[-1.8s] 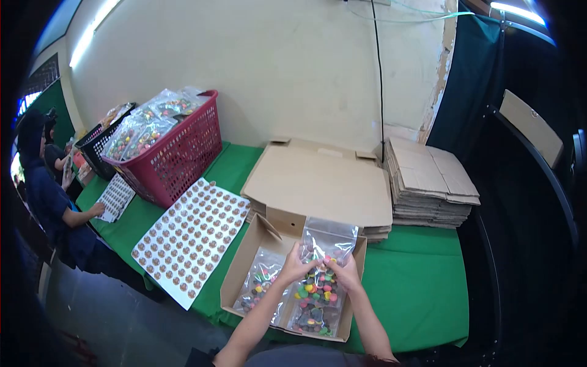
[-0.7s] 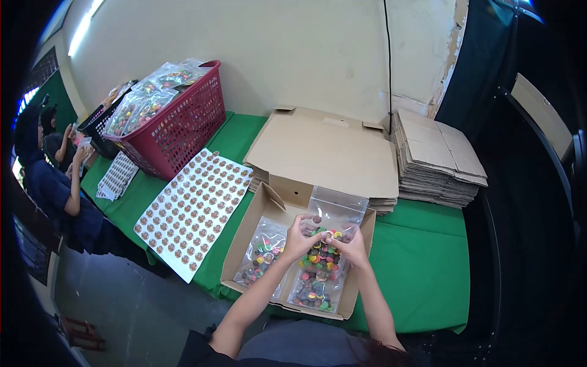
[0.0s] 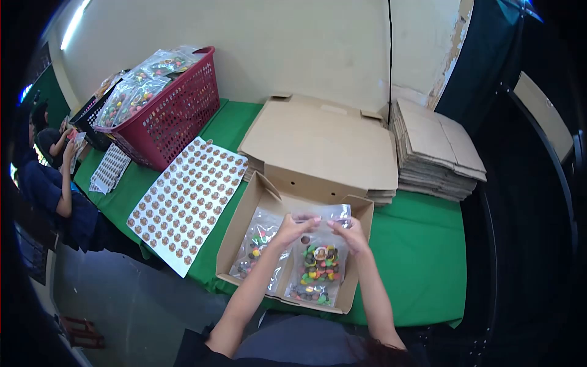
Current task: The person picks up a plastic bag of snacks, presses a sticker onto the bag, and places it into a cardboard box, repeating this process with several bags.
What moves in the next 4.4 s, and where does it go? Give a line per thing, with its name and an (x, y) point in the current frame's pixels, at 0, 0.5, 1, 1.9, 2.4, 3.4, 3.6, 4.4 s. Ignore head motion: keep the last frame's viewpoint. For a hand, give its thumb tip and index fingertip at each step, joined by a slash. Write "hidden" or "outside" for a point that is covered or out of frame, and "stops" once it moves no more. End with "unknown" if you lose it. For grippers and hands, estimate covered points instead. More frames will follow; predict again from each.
left hand: (317, 218)/(317, 217) (316, 224)/(314, 224) (299, 216)/(307, 216) (310, 223)/(314, 222) (317, 231)/(316, 229) (322, 225)/(321, 225) (326, 226)/(322, 226) (313, 227)/(324, 221)
right hand: (330, 223)/(332, 220) (326, 224)/(327, 224) (346, 217)/(338, 216) (334, 226)/(329, 224) (333, 230)/(330, 223) (329, 226)/(328, 223) (331, 228)/(331, 226) (334, 221)/(355, 200)

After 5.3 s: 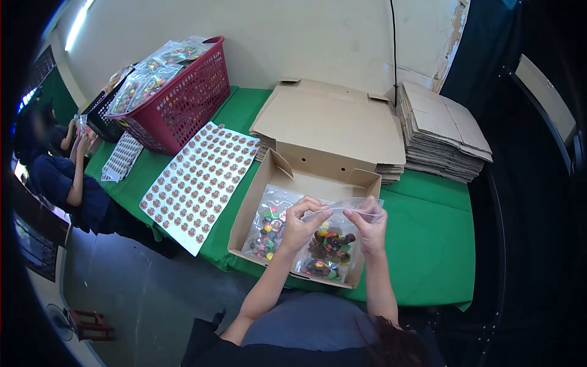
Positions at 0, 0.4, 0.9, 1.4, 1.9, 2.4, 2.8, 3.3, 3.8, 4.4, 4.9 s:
clear zip bag of colorful snacks: (333, 231) (325, 227) (338, 193) (316, 205) (399, 204) (288, 227) (251, 246) (265, 265) (292, 212) (331, 237) (332, 234)
left hand: (327, 214)/(329, 209) (305, 209)/(316, 212) (337, 262)/(306, 214) (318, 237)/(313, 222) (288, 249)/(274, 231) (264, 254)/(265, 241) (231, 263)/(233, 241) (257, 266)/(260, 249) (287, 213)/(284, 207) (330, 237)/(307, 216) (332, 254)/(322, 222)
right hand: (348, 213)/(350, 212) (360, 221)/(349, 220) (367, 205)/(356, 203) (379, 216)/(397, 207) (400, 234)/(406, 228) (289, 265)/(305, 252) (273, 264)/(284, 246) (270, 265)/(290, 253) (384, 244)/(391, 236) (381, 230)/(373, 225) (355, 227)/(359, 205)

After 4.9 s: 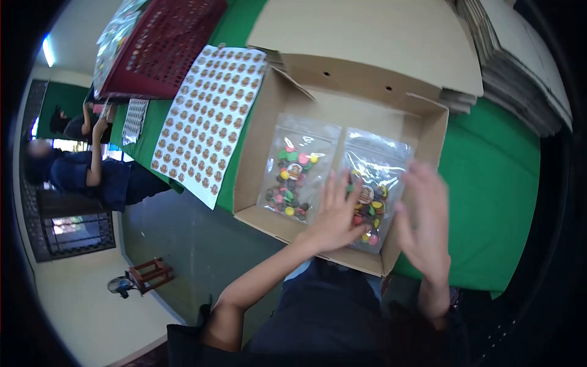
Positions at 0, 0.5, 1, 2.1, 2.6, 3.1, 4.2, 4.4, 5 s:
clear zip bag of colorful snacks: (369, 191) (356, 197) stops
clear zip bag of colorful snacks: hidden hidden hidden (96, 74) (96, 74) (95, 75) (131, 161) (141, 180) (145, 228)
left hand: (365, 225)/(354, 176) (209, 268)/(186, 241) (180, 296)/(177, 285) (141, 184)/(146, 177) (72, 108)/(72, 103) (95, 77)/(100, 76) (129, 174)/(135, 168) (146, 195)/(150, 186) (147, 236)/(152, 230)
right hand: (398, 210)/(410, 174) (305, 233)/(313, 196) (173, 301)/(166, 283) (174, 181)/(185, 166) (79, 105)/(75, 90) (96, 92)/(97, 74) (134, 161)/(138, 147) (140, 185)/(143, 175) (145, 229)/(146, 218)

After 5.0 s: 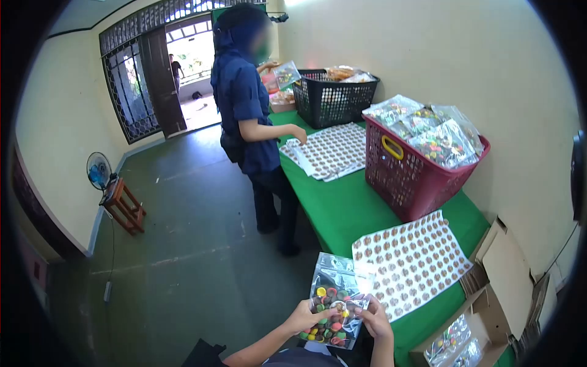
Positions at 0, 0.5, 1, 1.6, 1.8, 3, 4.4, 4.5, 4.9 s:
clear zip bag of colorful snacks: (338, 302) (368, 329) (492, 331) (519, 330) (516, 329) (493, 335) (485, 341) (488, 338) (493, 335)
left hand: (335, 312)/(335, 308) (353, 342)/(352, 326) (482, 343)/(482, 330) (513, 335)/(513, 326) (510, 334)/(509, 326) (490, 338)/(489, 330) (492, 327)/(490, 326) (493, 328)/(491, 326) (488, 343)/(487, 336)
right hand: (356, 311)/(356, 299) (371, 342)/(372, 332) (485, 344)/(491, 332) (517, 339)/(518, 333) (512, 337)/(515, 332) (495, 337)/(496, 332) (484, 347)/(491, 335) (486, 343)/(492, 334) (494, 337)/(497, 331)

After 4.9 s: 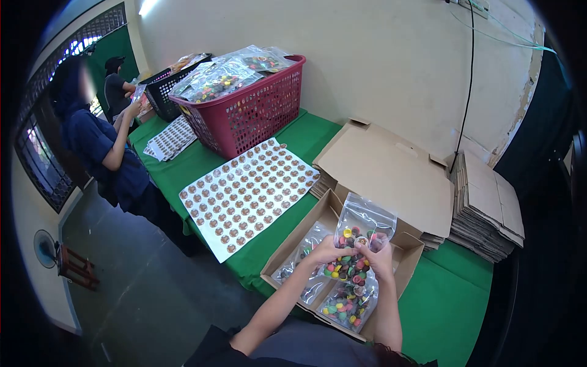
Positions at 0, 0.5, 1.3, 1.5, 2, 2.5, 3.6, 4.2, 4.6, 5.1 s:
left hand: (356, 253)/(356, 244) (355, 255)/(357, 246) (358, 255)/(357, 248) (360, 252)/(359, 246) (360, 250)/(360, 245) (354, 239)/(354, 237) (350, 238)/(347, 228) (353, 247)/(352, 233) (354, 244)/(353, 232) (357, 244)/(355, 233)

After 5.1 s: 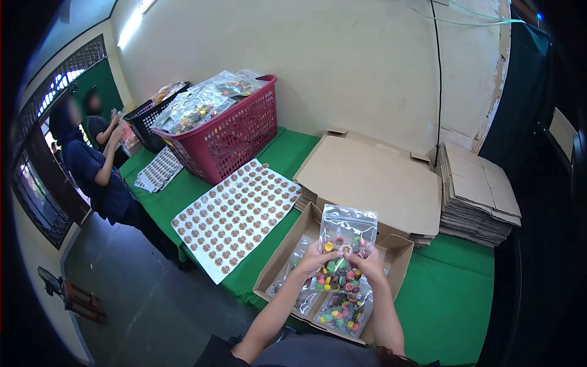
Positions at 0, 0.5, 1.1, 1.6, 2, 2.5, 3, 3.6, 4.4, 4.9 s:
clear zip bag of colorful snacks: (346, 249) (342, 252) (343, 252) (338, 254) (345, 254) (340, 268) (339, 276) (338, 278) (324, 282) (328, 298)
left hand: (341, 252)/(338, 241) (340, 250)/(337, 242) (341, 255)/(338, 245) (340, 251)/(332, 247) (343, 258)/(339, 242) (335, 246)/(337, 245) (342, 251)/(348, 249) (346, 249)/(345, 250) (325, 246)/(333, 251) (319, 281)/(332, 275)
right hand: (346, 255)/(350, 246) (345, 253)/(349, 245) (345, 253)/(352, 248) (338, 260)/(344, 247) (349, 254)/(354, 248) (353, 248)/(353, 245) (353, 254)/(349, 253) (352, 251)/(351, 252) (352, 256)/(345, 253) (365, 274)/(354, 271)

